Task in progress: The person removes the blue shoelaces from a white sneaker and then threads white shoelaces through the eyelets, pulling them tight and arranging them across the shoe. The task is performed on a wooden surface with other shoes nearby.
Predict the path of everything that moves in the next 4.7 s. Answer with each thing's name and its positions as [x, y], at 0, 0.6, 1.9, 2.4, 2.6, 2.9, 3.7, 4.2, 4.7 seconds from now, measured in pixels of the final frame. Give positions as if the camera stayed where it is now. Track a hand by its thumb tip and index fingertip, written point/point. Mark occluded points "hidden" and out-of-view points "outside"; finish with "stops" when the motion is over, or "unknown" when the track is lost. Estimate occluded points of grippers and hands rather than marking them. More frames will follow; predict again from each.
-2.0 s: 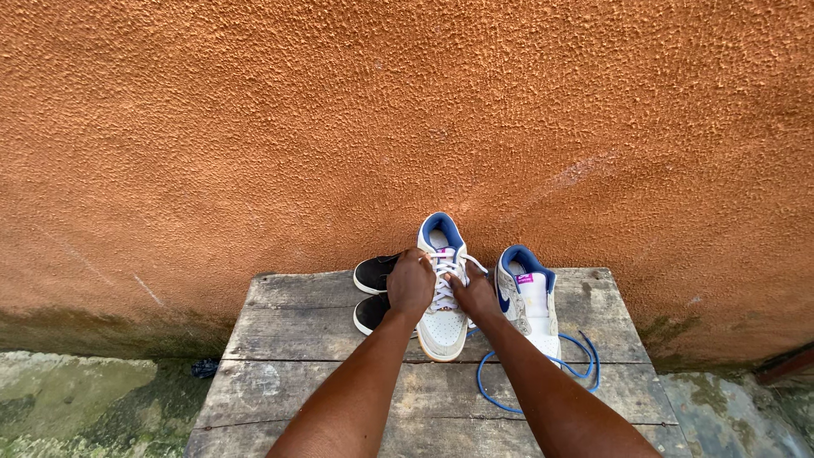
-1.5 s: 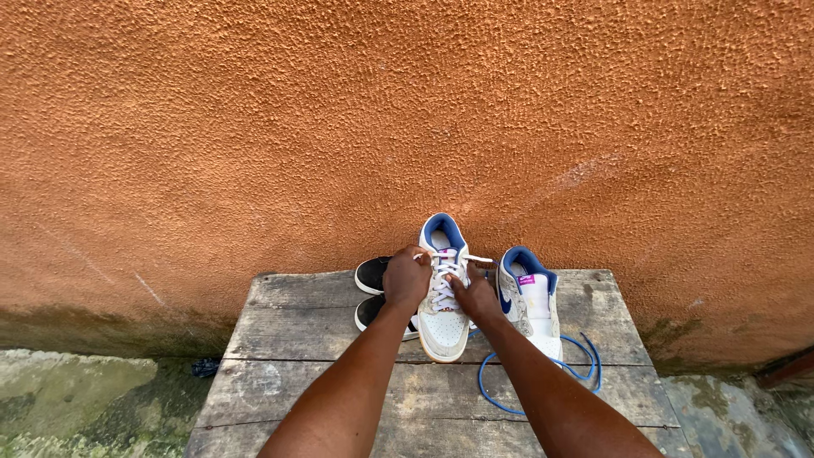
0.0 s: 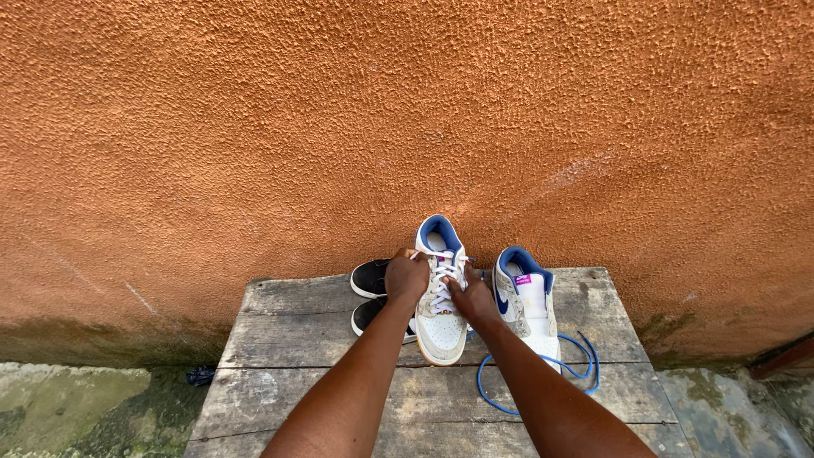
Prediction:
left hand: [422, 253]/[418, 256] [414, 250]/[409, 255] [398, 235]/[370, 211] [434, 290]/[417, 272] [438, 296]/[418, 272] stops
right hand: [444, 277]/[468, 261] [445, 279]/[467, 264] [445, 278]/[467, 264] [446, 281]/[466, 262] [445, 280]/[463, 262] [444, 278]/[460, 261] [452, 270]/[449, 265] [448, 272]/[453, 261] [460, 268]/[457, 264]

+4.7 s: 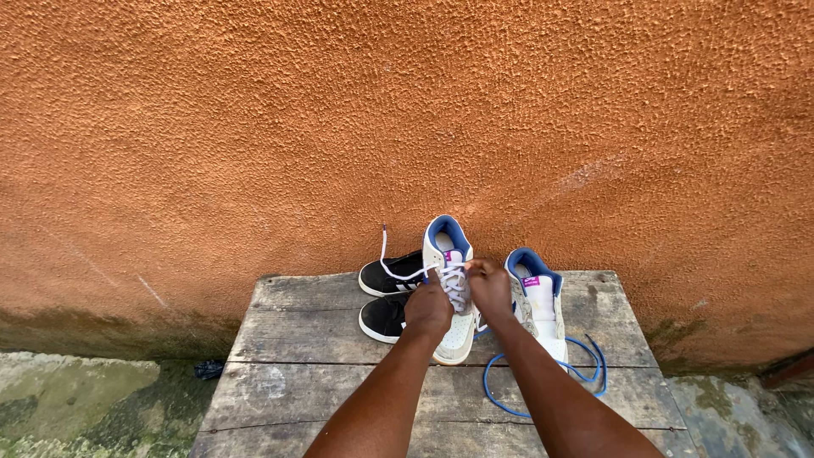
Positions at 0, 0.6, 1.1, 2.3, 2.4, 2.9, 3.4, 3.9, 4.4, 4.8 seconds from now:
right hand: [471, 267]/[467, 263] [457, 272]/[459, 270] [484, 265]/[479, 271] [461, 267]/[470, 274] [466, 270]/[475, 279] [465, 269]/[475, 277] [490, 272]/[486, 286] [464, 270]/[472, 284] [463, 271]/[472, 286] [480, 268]/[473, 278]

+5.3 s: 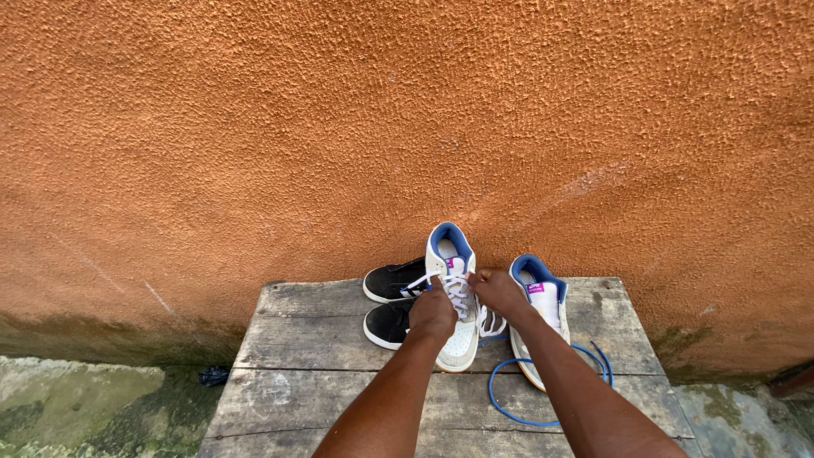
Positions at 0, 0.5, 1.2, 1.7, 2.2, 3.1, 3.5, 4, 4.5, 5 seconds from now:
left hand: [448, 313]/[427, 275] [447, 311]/[426, 272] [449, 312]/[427, 274] [449, 314]/[427, 275] [449, 310]/[427, 273] [448, 313]/[425, 273] [449, 312]/[426, 274] [449, 310]/[427, 273] [459, 280]/[451, 263] [451, 271]/[442, 263]
right hand: [468, 278]/[476, 293] [464, 282]/[469, 289] [473, 276]/[470, 286] [473, 277]/[475, 294] [499, 281]/[487, 283] [480, 295]/[484, 318] [492, 273]/[500, 254] [459, 289]/[475, 278] [463, 294]/[472, 288] [461, 293]/[475, 277]

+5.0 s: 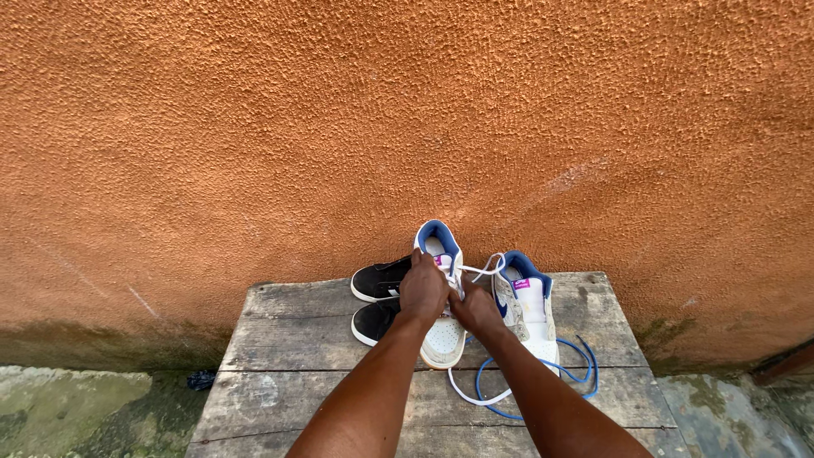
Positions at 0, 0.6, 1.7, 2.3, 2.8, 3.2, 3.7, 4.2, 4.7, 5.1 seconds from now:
left hand: [438, 270]/[429, 262] [443, 273]/[439, 259] [437, 272]/[436, 261] [408, 271]/[399, 264] [417, 267]/[414, 269] [402, 280]/[388, 268] [421, 268]/[418, 266] [416, 273]/[415, 266] [434, 277]/[427, 272] [419, 264]/[410, 270]

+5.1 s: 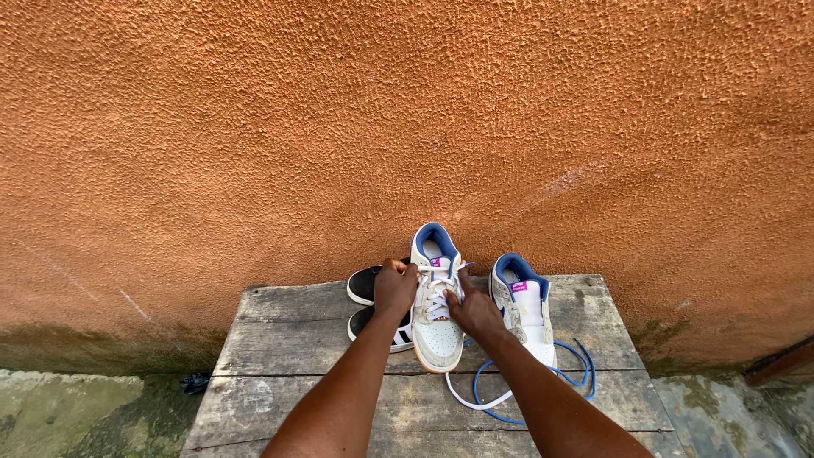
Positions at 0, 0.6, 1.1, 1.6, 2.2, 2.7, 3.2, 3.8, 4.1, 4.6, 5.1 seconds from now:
left hand: [416, 266]/[407, 273] [427, 265]/[422, 273] [431, 274]/[422, 276] [426, 270]/[415, 271] [432, 272]/[420, 274] [414, 268]/[405, 271] [384, 234]/[355, 211] [432, 294]/[418, 289] [437, 305]/[417, 282] stops
right hand: [447, 294]/[466, 268] [447, 294]/[467, 267] [448, 295]/[467, 266] [447, 293]/[468, 264] [448, 295]/[468, 268] [450, 294]/[470, 263] [450, 294]/[471, 265] [447, 295]/[468, 262] [447, 294]/[466, 263] [446, 276]/[450, 261] [442, 281]/[447, 278]

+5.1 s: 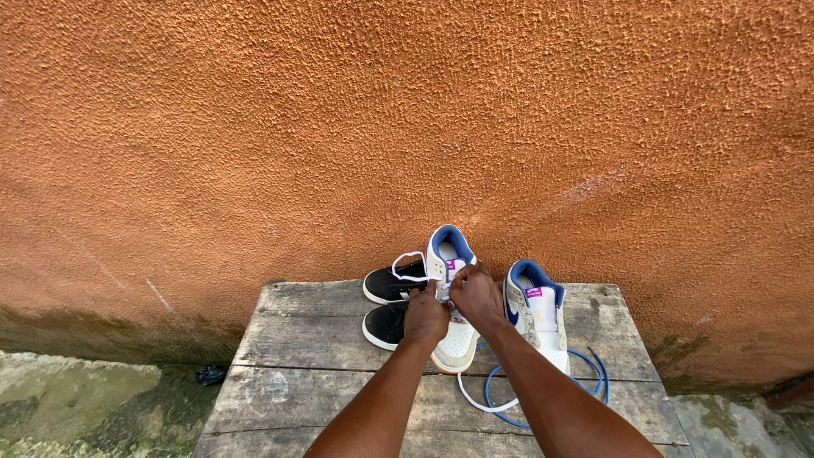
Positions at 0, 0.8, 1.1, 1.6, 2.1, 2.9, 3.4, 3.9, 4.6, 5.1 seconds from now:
left hand: [449, 306]/[432, 280] [448, 306]/[433, 282] [447, 305]/[431, 276] [434, 276]/[433, 278] [422, 283]/[428, 279] [418, 285]/[420, 277] [415, 288]/[418, 279] [411, 286]/[412, 276] [404, 284]/[409, 279] [413, 275]/[410, 265]
right hand: [457, 284]/[462, 282] [456, 286]/[458, 281] [477, 273]/[477, 278] [463, 273]/[463, 281] [487, 280]/[479, 279] [489, 277]/[481, 276] [466, 279]/[468, 286] [484, 278]/[474, 290] [493, 277]/[479, 289] [477, 280]/[477, 295]

